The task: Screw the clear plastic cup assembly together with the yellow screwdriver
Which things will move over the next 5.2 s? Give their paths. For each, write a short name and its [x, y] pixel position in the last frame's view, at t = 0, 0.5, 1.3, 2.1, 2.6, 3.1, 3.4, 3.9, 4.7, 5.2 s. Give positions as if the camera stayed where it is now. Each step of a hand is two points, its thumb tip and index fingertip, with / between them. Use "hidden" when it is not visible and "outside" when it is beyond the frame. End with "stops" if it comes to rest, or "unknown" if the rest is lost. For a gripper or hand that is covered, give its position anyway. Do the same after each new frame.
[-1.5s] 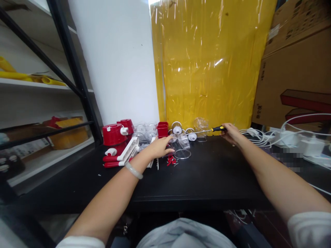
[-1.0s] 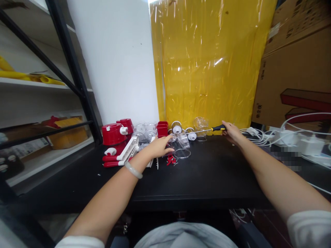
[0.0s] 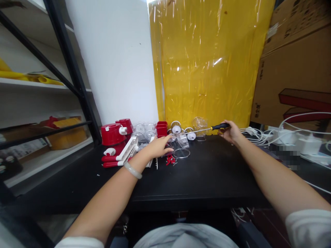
black and yellow screwdriver: [209, 129] [209, 129] [210, 130] [210, 129] [211, 127] [214, 126] [214, 125] [214, 126] [210, 132] [207, 136]
clear plastic cup assembly: [180, 144] [180, 144] [181, 144] [182, 143] [182, 143] [181, 139] [181, 135] [181, 134] [178, 134] [178, 134]
left hand: [173, 150]/[173, 138] [172, 150]/[173, 138] [173, 150]/[173, 138] [172, 149]/[174, 138] [174, 150]/[175, 138] [173, 146]/[175, 136] [171, 141]/[176, 134] [170, 137]/[176, 133] [165, 134]/[172, 133] [164, 135]/[171, 133]

